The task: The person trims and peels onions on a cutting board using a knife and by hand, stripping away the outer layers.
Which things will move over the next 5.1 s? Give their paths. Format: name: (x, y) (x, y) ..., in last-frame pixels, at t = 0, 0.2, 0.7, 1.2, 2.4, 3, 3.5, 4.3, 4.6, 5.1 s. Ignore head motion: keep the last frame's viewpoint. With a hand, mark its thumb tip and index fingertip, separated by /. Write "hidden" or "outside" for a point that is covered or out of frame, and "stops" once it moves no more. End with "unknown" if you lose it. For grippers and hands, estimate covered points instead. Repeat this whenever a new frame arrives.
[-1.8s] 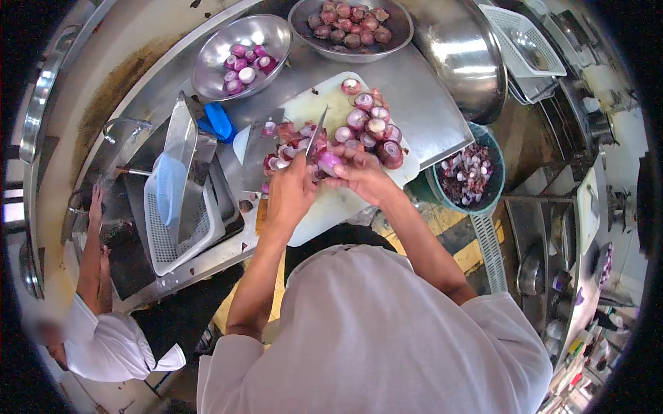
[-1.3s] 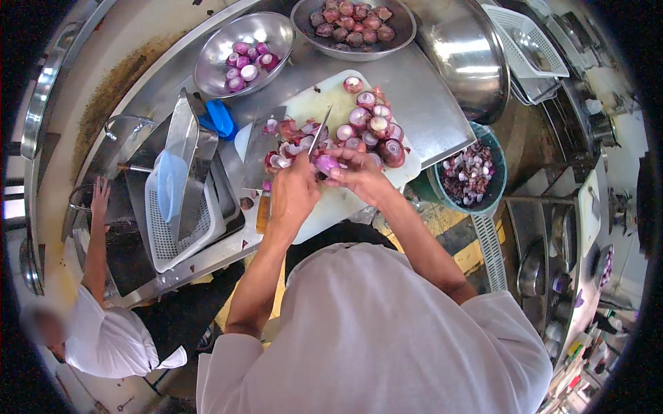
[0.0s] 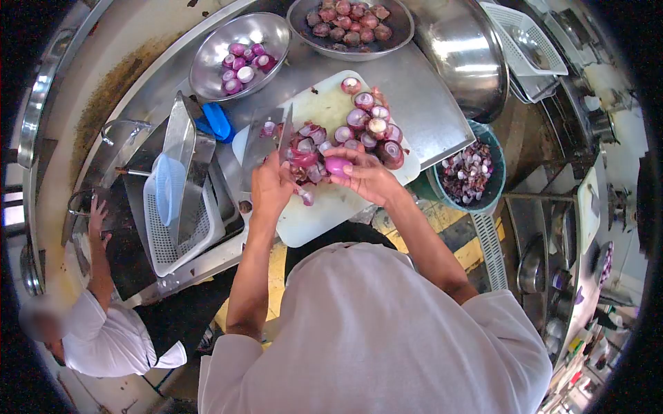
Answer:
pointed knife with wooden handle: (283, 150) (279, 156) (252, 183) (253, 187) (328, 153) (324, 150) (314, 147) (300, 149) (292, 146) (318, 155)
small red onion: (338, 165) (344, 155) (239, 53) hidden hidden hidden hidden hidden hidden hidden
small red onion: (353, 147) (353, 147) (353, 147) (348, 151) (341, 137) (338, 142) (331, 153) (334, 163) (335, 166) (337, 161)
left hand: (289, 169)/(287, 160) (280, 171)/(278, 156) (261, 185)/(263, 180) (256, 187)/(258, 178) (329, 180)/(322, 173) (324, 172)/(318, 154) (315, 164)/(311, 146) (313, 164)/(309, 167) (300, 161)/(298, 162) (320, 171)/(321, 154)
right hand: (344, 168)/(328, 154) (360, 138)/(331, 144) (291, 43)/(280, 50) (339, 146)/(331, 129) (360, 110)/(345, 117) (357, 122)/(341, 126) (353, 128)/(339, 135) (328, 169)/(327, 151) (339, 173)/(329, 152) (337, 166)/(329, 143)

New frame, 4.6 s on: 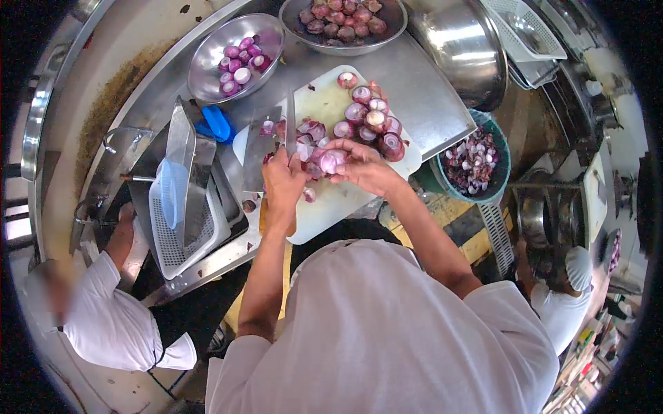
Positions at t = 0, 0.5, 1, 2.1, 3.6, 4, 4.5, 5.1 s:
pointed knife with wooden handle: (290, 143) (315, 150) (274, 144) (319, 161) (283, 149) (310, 166) (310, 161) (274, 151)
small red onion: (331, 160) (333, 155) (334, 163) (328, 160) (328, 167) (323, 162) (326, 161) (330, 146)
left hand: (298, 158)/(297, 158) (317, 166)/(318, 149) (282, 158)/(279, 153) (310, 184)/(310, 156) (289, 163)/(285, 161) (301, 181)/(304, 151) (303, 180)/(305, 158) (283, 166)/(283, 155)
right hand: (337, 168)/(326, 147) (335, 160)/(326, 138) (340, 168)/(323, 148) (321, 177)/(327, 148) (338, 175)/(321, 147) (320, 182)/(320, 149) (324, 181)/(326, 144) (331, 149)/(325, 133)

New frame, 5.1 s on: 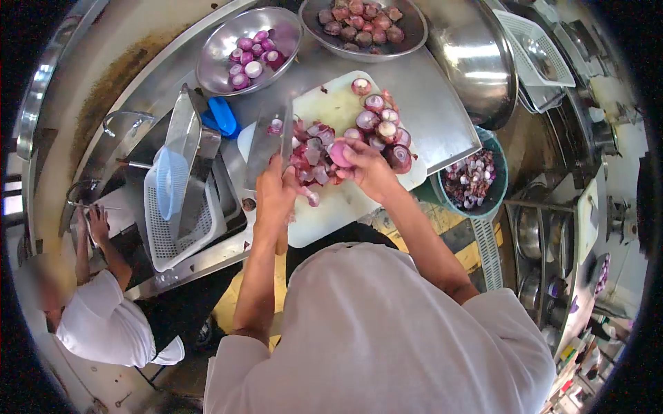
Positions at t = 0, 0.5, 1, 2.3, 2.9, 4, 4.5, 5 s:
pointed knife with wooden handle: (285, 153) (256, 173) (265, 174) (333, 149) (327, 146) (325, 151) (299, 151) (326, 157)
small red onion: (342, 153) (259, 71) hidden hidden hidden hidden hidden hidden
small red onion: (353, 136) (353, 136) (349, 112) (342, 143) (339, 147) (338, 161) stops
left hand: (293, 170)/(294, 158) (267, 190)/(268, 179) (277, 190)/(277, 183) (337, 166)/(331, 162) (328, 160)/(328, 149) (326, 171)/(328, 164) (304, 161)/(301, 162) (325, 173)/(327, 160)
right hand: (344, 157)/(338, 140) (338, 110)/(324, 94) (360, 102)/(351, 102) (357, 126)/(350, 127) (350, 131)/(345, 128) (340, 161)/(337, 150) (336, 165)/(334, 148) (333, 168)/(335, 150)

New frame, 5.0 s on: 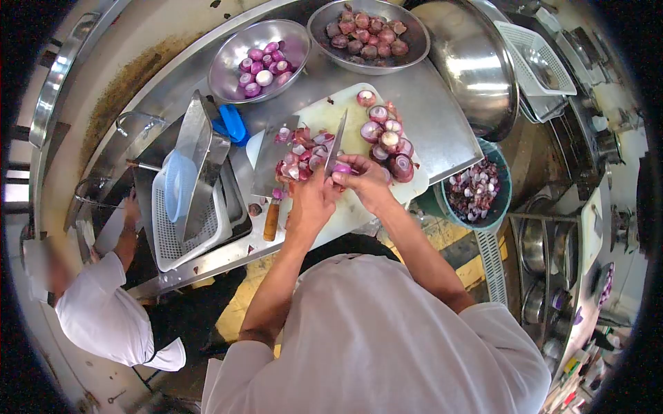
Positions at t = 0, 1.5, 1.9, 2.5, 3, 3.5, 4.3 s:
pointed knife with wooden handle: (330, 164) (258, 184) (276, 176) (341, 172) (342, 170) (341, 165) (323, 153)
small red onion: hidden (354, 175) (359, 156) (356, 150) (355, 154) (350, 157) (340, 167)
left hand: (329, 178)/(331, 166) (268, 194)/(264, 186) (283, 186)/(283, 183) (339, 193)/(340, 185) (343, 186)/(344, 185) (340, 180)/(337, 179) (328, 169)/(325, 164)
right hand: (337, 174)/(339, 158) (356, 174)/(358, 159) (356, 147)/(353, 155) (375, 125)/(357, 135) (373, 129)/(364, 133) (373, 133)/(359, 140) (359, 139)/(351, 145)

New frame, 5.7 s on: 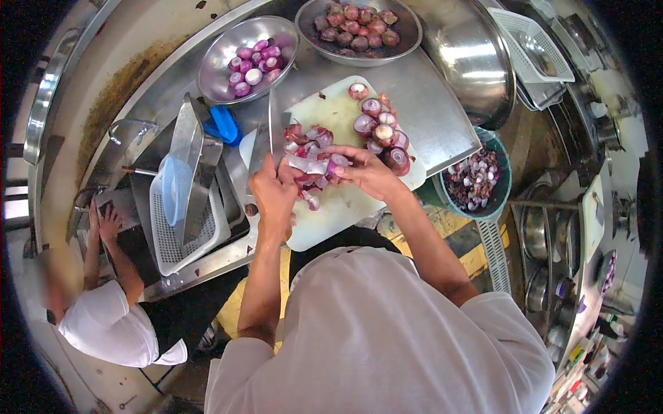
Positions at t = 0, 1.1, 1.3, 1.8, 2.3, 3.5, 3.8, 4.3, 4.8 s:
pointed knife with wooden handle: (277, 150) (249, 185) (261, 176) (283, 171) (333, 178) (323, 161) (312, 159) (298, 155) (320, 152)
small red onion: (377, 171) (377, 171) (375, 167) (356, 152) (350, 142) (342, 162) (335, 167) (346, 169) (339, 169)
left hand: (287, 160)/(287, 162) (257, 193)/(256, 181) (271, 189)/(270, 176) (290, 188)/(291, 181) (329, 201)/(325, 196) (324, 177)/(324, 155) (318, 173)/(318, 159) (299, 173)/(297, 158) (319, 180)/(317, 163)
right hand: (336, 168)/(327, 152) (368, 156)/(354, 144) (376, 179)/(367, 169) (376, 132)/(356, 138) (372, 119)/(356, 117) (366, 138)/(351, 142) (353, 141)/(340, 147) (350, 172)/(341, 153) (339, 174)/(335, 155)

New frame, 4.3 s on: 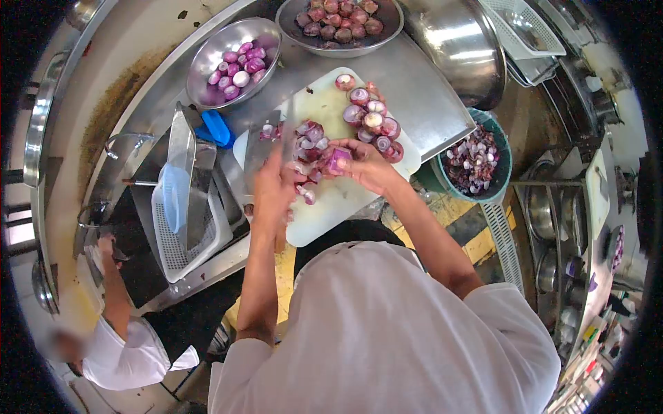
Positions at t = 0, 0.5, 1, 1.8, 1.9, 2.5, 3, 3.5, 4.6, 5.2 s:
pointed knife with wooden handle: (287, 150) (309, 145) (315, 150) (310, 149) (297, 146) (321, 159) (307, 150) (285, 147) (257, 188) (313, 167)
left hand: (290, 168)/(286, 153) (310, 173)/(307, 157) (309, 171)/(311, 148) (309, 165)/(308, 160) (296, 162)/(293, 157) (316, 180)/(320, 155) (306, 166)/(307, 159) (282, 166)/(283, 140) (264, 204)/(263, 193) (317, 183)/(317, 170)
right hand: (339, 161)/(330, 144) (329, 165)/(325, 147) (329, 171)/(329, 145) (329, 166)/(325, 148) (330, 169)/(324, 150) (330, 176)/(326, 152) (324, 170)/(326, 151) (344, 155)/(330, 143) (364, 130)/(362, 109) (375, 106)/(359, 106)

